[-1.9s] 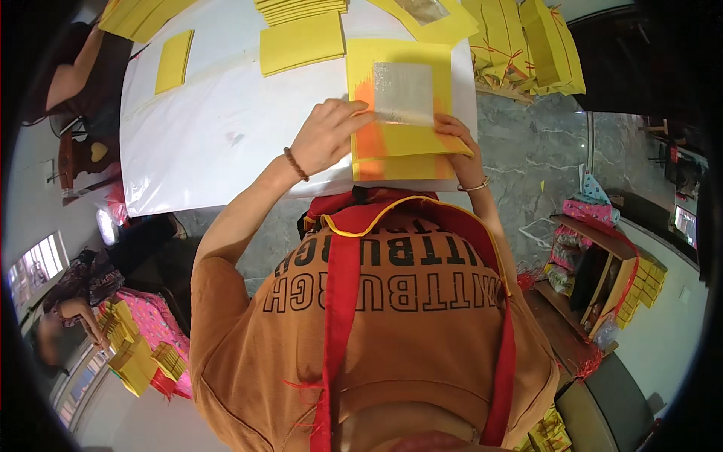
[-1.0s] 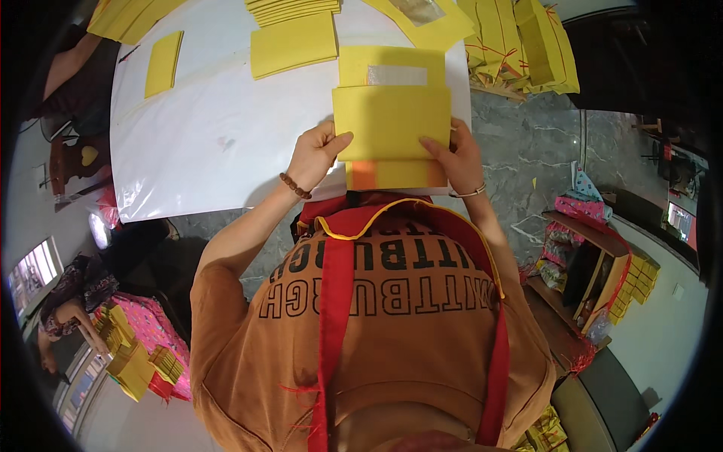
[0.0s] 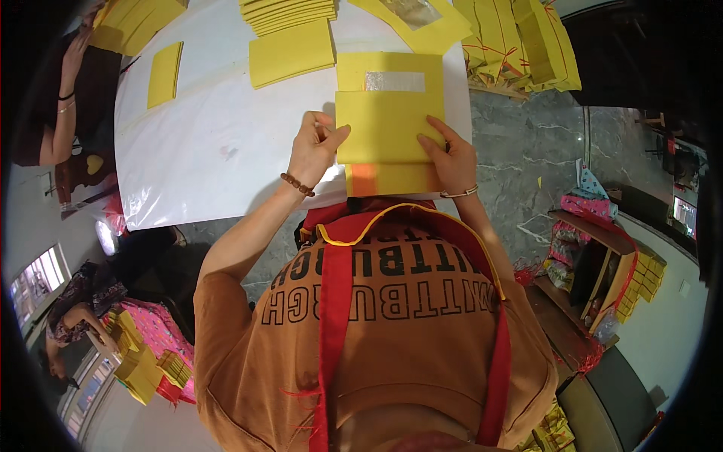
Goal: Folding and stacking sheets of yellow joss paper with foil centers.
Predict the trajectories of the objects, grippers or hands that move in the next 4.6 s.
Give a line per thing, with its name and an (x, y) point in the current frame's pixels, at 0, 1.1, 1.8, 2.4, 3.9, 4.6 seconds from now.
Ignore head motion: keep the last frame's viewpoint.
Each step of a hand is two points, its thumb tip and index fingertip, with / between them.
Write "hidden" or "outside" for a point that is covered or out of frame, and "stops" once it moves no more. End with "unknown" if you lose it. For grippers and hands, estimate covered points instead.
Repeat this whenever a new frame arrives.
yellow joss paper bunch with foil center: (390, 127) (391, 129) (388, 128) (294, 37) (291, 48) (291, 48)
left hand: (343, 127)/(334, 129) (372, 139)/(378, 102) (390, 164)/(399, 127) (278, 61)/(287, 32) (359, 186)/(369, 169) (355, 158)/(360, 147)
right hand: (422, 139)/(429, 121) (372, 198)/(372, 160) (414, 182)/(422, 139) (455, 155)/(451, 128) (431, 153)/(425, 143) (430, 159)/(430, 141)

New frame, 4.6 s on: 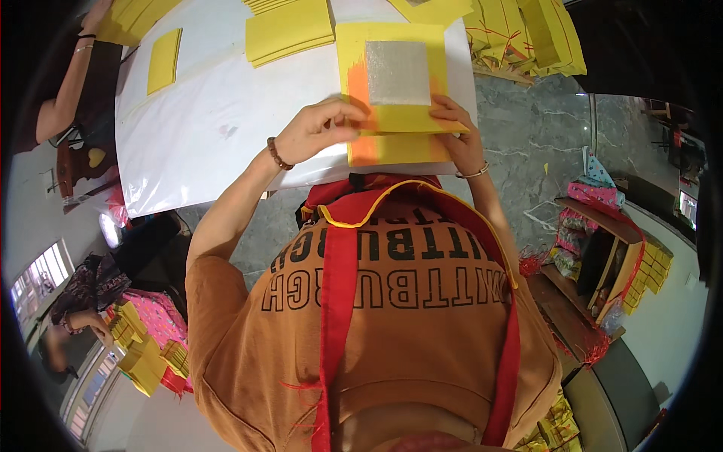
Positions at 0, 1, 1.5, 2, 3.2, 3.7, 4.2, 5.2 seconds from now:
yellow joss paper bunch with foil center: (398, 90) (398, 105) (393, 102) (394, 100) (387, 102) (395, 99) (394, 38) (291, 25)
left hand: (355, 129)/(360, 118) (353, 110)/(356, 117) (350, 104)/(348, 119) (349, 95)/(342, 86) (376, 139)/(382, 99) (388, 143)/(398, 104) (327, 68)/(344, 43) (294, 56)/(292, 24)
right hand: (434, 133)/(433, 114) (431, 119)/(435, 100) (428, 112)/(433, 96) (426, 110)/(433, 95) (369, 139)/(375, 100) (413, 126)/(423, 94) (411, 131)/(452, 83) (414, 143)/(423, 102)

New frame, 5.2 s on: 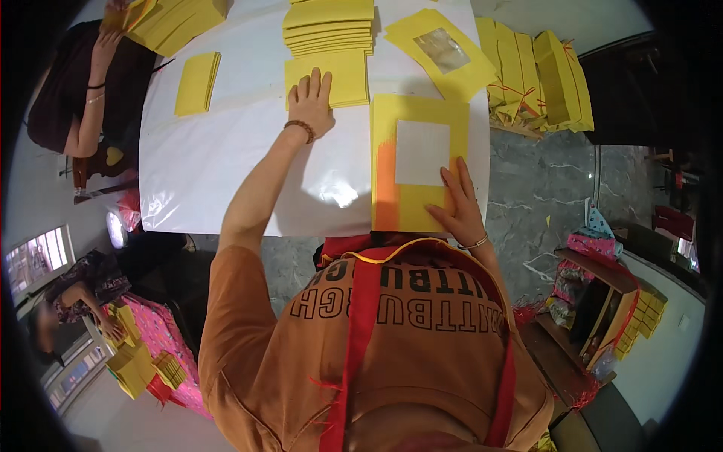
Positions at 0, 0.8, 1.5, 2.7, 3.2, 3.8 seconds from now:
yellow joss paper bunch with foil center: (420, 162) (420, 162) (422, 163) (421, 159) (422, 180) (412, 177)
left hand: (327, 107)/(328, 75) (378, 215)/(390, 192) (378, 203)/(376, 200) (378, 203)/(380, 200) (363, 195)/(388, 184) (371, 190)/(370, 195)
right hand: (430, 210)/(443, 172) (451, 193)/(445, 175) (476, 182)/(444, 175) (449, 199)/(445, 180) (452, 205)/(451, 190) (443, 198)/(447, 185)

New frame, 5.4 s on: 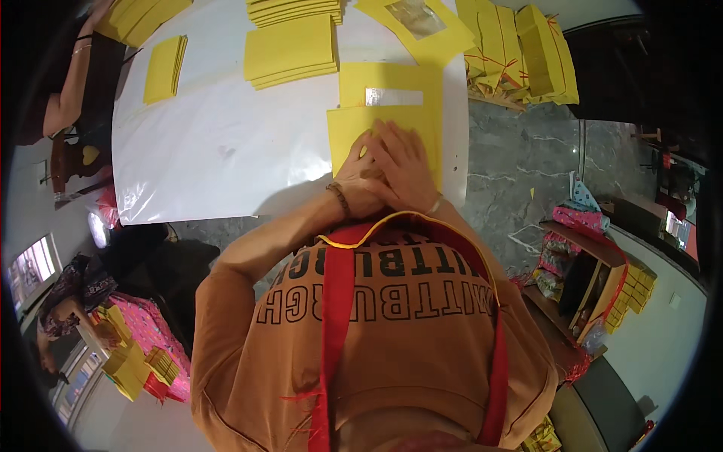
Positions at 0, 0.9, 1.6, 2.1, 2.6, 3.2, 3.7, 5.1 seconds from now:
yellow joss paper bunch with foil center: (382, 140) (384, 141) (299, 32) (295, 46) (289, 48) stops
left hand: (396, 191)/(408, 153) (387, 176)/(389, 134) (287, 56)/(303, 24) (301, 68)/(304, 44) (314, 65)/(312, 43) (355, 196)/(366, 177) (354, 170)/(355, 170) (354, 165)/(358, 160)
right hand: (379, 168)/(387, 132) (409, 159)/(420, 127) (418, 167)/(430, 134) (418, 168)/(425, 138) (422, 170)/(428, 140) (422, 160)/(421, 140) (452, 149)/(424, 137) (423, 163)/(423, 144)

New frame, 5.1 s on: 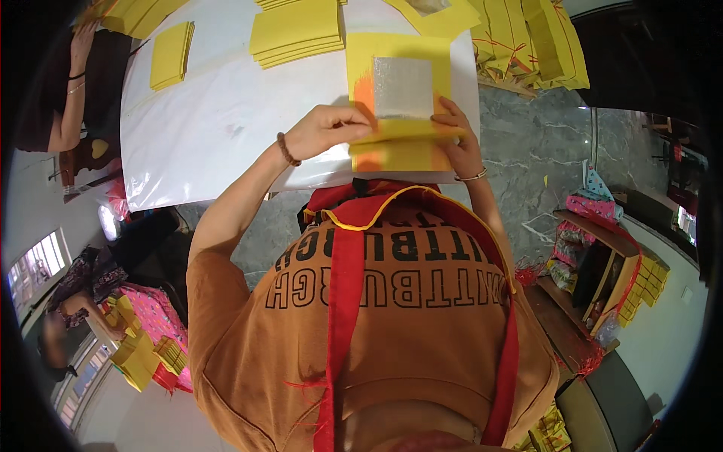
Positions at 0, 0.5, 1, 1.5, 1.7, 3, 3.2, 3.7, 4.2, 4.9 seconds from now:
yellow joss paper bunch with foil center: (402, 97) (405, 126) (400, 110) (397, 108) (398, 107) (394, 106) (396, 106) (398, 107) (393, 55) (301, 24)
left hand: (363, 134)/(368, 130) (346, 148)/(373, 135) (359, 117)/(360, 117) (359, 109)/(352, 131) (358, 106)/(351, 129) (378, 125)/(386, 90) (384, 126)/(389, 90) (395, 145)/(400, 102) (359, 80)/(386, 55) (299, 52)/(304, 20)
right hand: (434, 136)/(434, 117) (443, 145)/(442, 130) (434, 127)/(437, 113) (430, 122)/(435, 105) (430, 118)/(436, 102) (385, 133)/(393, 97) (377, 141)/(381, 105) (418, 131)/(424, 100) (494, 117)/(495, 94) (465, 121)/(458, 104)

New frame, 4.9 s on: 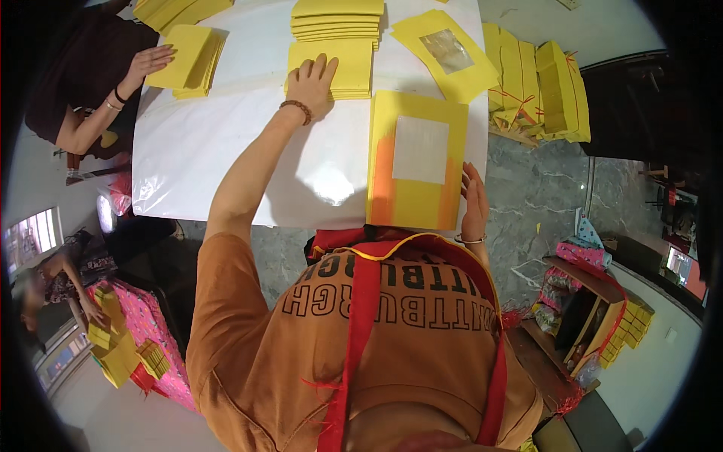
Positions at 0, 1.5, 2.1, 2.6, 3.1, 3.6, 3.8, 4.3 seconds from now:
yellow joss paper bunch with foil center: (417, 158) (431, 177) (429, 173) (426, 172) (429, 174) (425, 194) (424, 179) (423, 171)
left hand: (325, 91)/(334, 59) (376, 193)/(376, 194) (376, 191)/(377, 195) (377, 188)/(379, 193) (374, 178)/(394, 163) (375, 200)/(375, 189) (376, 169)/(375, 172) (377, 162)/(369, 166)
right hand: (472, 183)/(467, 165) (469, 181)/(449, 176) (472, 179)/(449, 174) (450, 190)/(448, 177) (451, 192)/(454, 176) (441, 214)/(440, 206) (443, 189)/(449, 173) (443, 179)/(452, 160)

